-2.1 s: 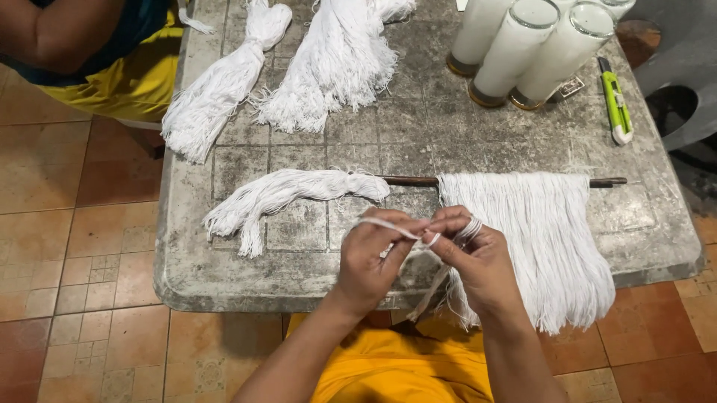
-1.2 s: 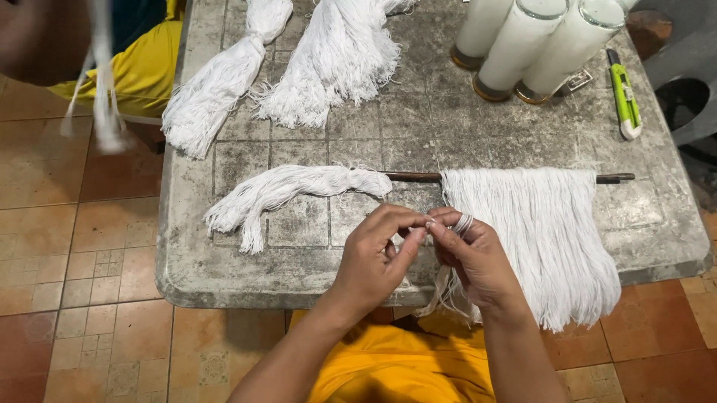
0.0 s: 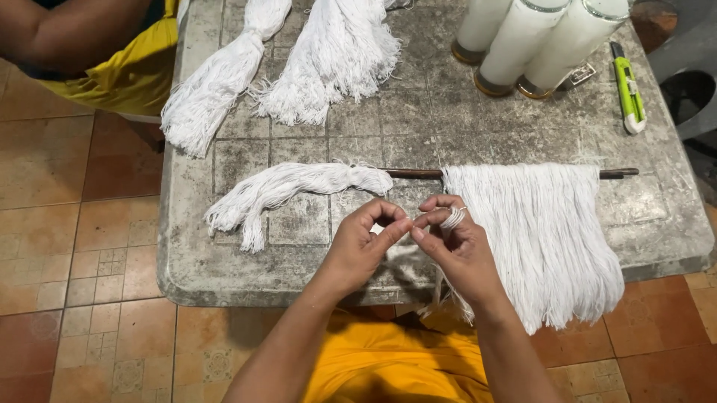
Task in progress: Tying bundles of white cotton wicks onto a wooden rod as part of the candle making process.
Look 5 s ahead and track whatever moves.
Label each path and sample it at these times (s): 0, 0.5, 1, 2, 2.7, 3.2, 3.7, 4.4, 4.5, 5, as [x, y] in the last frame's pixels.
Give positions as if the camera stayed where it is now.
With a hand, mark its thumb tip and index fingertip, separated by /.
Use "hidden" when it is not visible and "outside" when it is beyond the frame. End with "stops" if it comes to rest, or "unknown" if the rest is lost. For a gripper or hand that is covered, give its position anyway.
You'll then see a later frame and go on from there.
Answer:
small bunch of looped white wicks: [450, 241] [459, 241] [456, 242] [448, 245] [450, 241] [446, 239] [429, 244] [428, 241] [424, 247] [426, 238]
left hand: [410, 220]/[406, 221] [410, 223]/[406, 228] [418, 223]/[414, 223] [413, 219]/[411, 219] [409, 223]/[412, 226] [410, 251]/[410, 261] [411, 220]/[411, 207] [418, 242]/[411, 236] [426, 243]/[417, 228] [392, 252]/[399, 266]
right hand: [408, 234]/[409, 228] [424, 223]/[426, 220] [417, 229]/[421, 222] [420, 219]/[421, 205] [413, 229]/[419, 224] [421, 228]/[418, 225] [430, 230]/[416, 242] [452, 216]/[420, 196] [444, 220]/[416, 213] [500, 198]/[493, 212]

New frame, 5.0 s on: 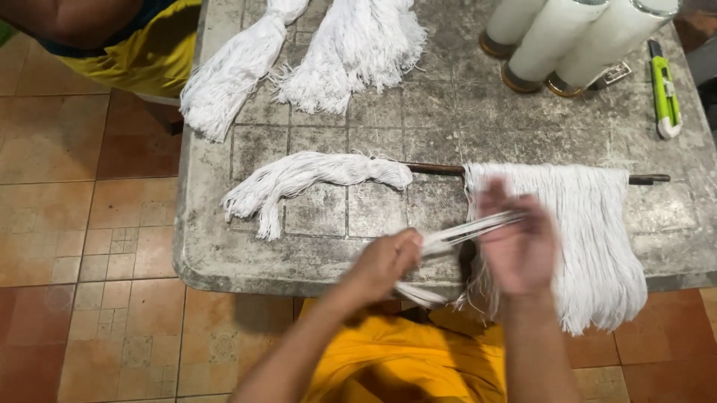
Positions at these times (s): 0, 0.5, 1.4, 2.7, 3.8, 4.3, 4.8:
small bunch of looped white wicks: [448, 236] [443, 186] [429, 199] [434, 218] [442, 245] [443, 248] [471, 218]
single white wick strand: hidden hidden [398, 192] [372, 226] [352, 231] [354, 232] [416, 209]
left hand: [413, 249]/[418, 263] [373, 184]/[377, 171] [370, 187]/[375, 180] [329, 227]/[330, 220] [344, 229]/[338, 231] [343, 238]/[336, 238] [379, 229]/[399, 234]
right hand: [529, 200]/[521, 213] [412, 190]/[415, 182] [401, 216]/[408, 222] [405, 228]/[407, 212] [359, 232]/[368, 228] [355, 240]/[362, 229] [437, 187]/[445, 195]

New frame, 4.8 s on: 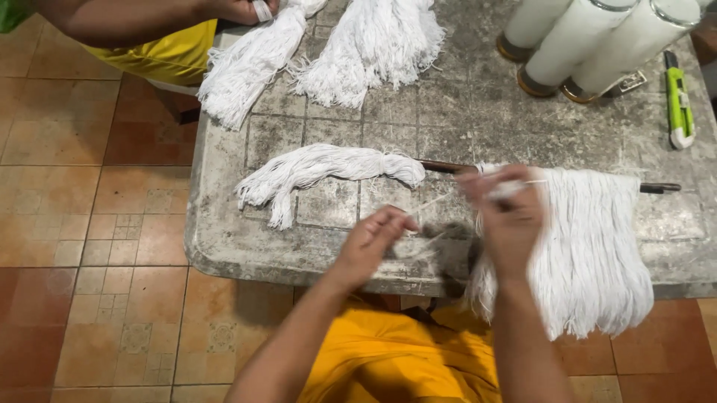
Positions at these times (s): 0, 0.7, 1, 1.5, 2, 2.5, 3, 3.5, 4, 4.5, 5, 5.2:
small bunch of looped white wicks: [491, 213] [474, 200] [474, 201] [470, 218] [447, 257] [452, 259] [453, 259] [450, 267] [456, 272] [448, 259] [453, 240] [455, 241]
single white wick strand: [437, 201] [420, 207] [419, 203] [401, 226] [391, 247] hidden hidden hidden hidden hidden hidden hidden
left hand: [400, 219]/[419, 225] [408, 216]/[409, 217] [432, 228]/[402, 180] [441, 227]/[439, 235] [434, 220]/[434, 214] [445, 205]/[442, 211] [446, 216]/[446, 214] [422, 202]/[423, 207] [438, 214]/[437, 221] [436, 218]/[431, 212] [453, 232]/[445, 231] [452, 237]/[434, 235]
right hand: [458, 180]/[465, 188] [427, 208]/[430, 199] [425, 204]/[430, 202] [419, 222]/[418, 214] [444, 216]/[449, 207] [445, 220]/[453, 217] [462, 208]/[451, 217] [455, 217]/[446, 226] [465, 203]/[446, 210] [439, 223]/[438, 230] [487, 201]/[452, 178] [489, 197]/[455, 179]

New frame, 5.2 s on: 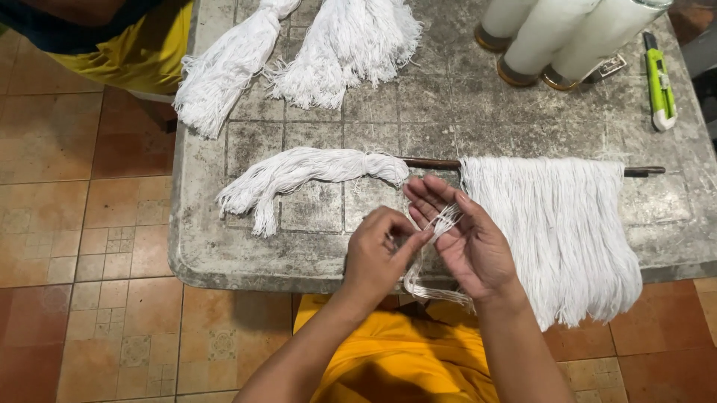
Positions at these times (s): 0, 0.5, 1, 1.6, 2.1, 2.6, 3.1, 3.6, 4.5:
small bunch of looped white wicks: [431, 241] [511, 228] [476, 223] [476, 222] [454, 292] [525, 251] [516, 241] [463, 229] [447, 233]
single white wick strand: hidden hidden hidden [393, 189] [383, 264] [434, 216] [459, 223] [378, 225] [348, 229]
left hand: [428, 237]/[411, 235] [373, 193]/[368, 218] [365, 177]/[368, 173] [368, 184]/[376, 172] [381, 194]/[398, 174] [353, 222]/[366, 212] [412, 236]/[424, 259] [337, 220]/[337, 217] [331, 213]/[337, 217]
right hand: [462, 194]/[429, 177] [698, 188]/[691, 217] [396, 190]/[404, 179] [401, 196]/[407, 196] [459, 337]/[474, 344] [522, 204]/[524, 206] [546, 201]/[551, 196] [411, 230]/[417, 219] [360, 229]/[364, 225]

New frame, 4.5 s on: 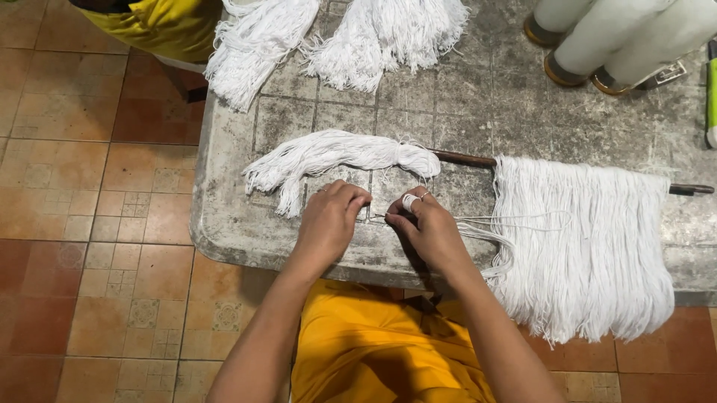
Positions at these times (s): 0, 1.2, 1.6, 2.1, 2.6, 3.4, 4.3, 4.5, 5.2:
small bunch of looped white wicks: [482, 233] [546, 218] [507, 210] [538, 215] [463, 195] [489, 246] [472, 251] [472, 255] [460, 246]
single white wick strand: [379, 218] [451, 203] [453, 221] [444, 202] [415, 207] [411, 247] hidden hidden hidden
left hand: [363, 200]/[368, 206] [372, 194]/[383, 208] [450, 223]/[454, 198] [378, 205]/[371, 203] [407, 224]/[405, 224] [458, 231]/[468, 222] [467, 221]/[471, 214] [465, 223]/[468, 216] [436, 205]/[438, 205]
right hand: [390, 220]/[394, 216] [548, 162]/[561, 166] [464, 204]/[471, 200] [517, 208]/[526, 194] [421, 208]/[422, 200] [464, 236]/[469, 227] [472, 223]/[471, 228] [471, 218]/[469, 225] [470, 217]/[462, 221]

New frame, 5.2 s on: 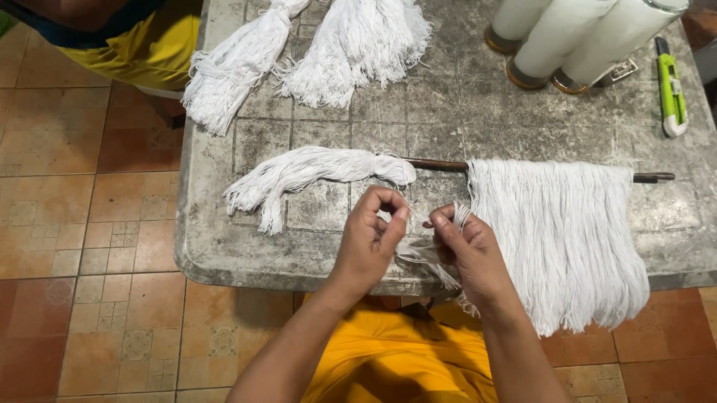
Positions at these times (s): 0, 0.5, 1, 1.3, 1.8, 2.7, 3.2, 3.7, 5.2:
small bunch of looped white wicks: [431, 249] [431, 248] [426, 242] [430, 240] [429, 238] [442, 240] [438, 235] [448, 229] [490, 221]
left hand: [403, 211]/[407, 211] [415, 218]/[409, 215] [414, 211]/[414, 212] [418, 204]/[417, 206] [411, 204]/[413, 204] [450, 236]/[440, 223] [437, 228]/[431, 230] [373, 263]/[367, 259] [439, 229]/[457, 209]
right hand: [440, 220]/[433, 224] [422, 229]/[421, 218] [439, 207]/[437, 207] [437, 226]/[435, 228] [443, 204]/[440, 208] [456, 199]/[444, 201] [454, 202]/[447, 209] [537, 190]/[512, 184] [462, 216]/[464, 208]

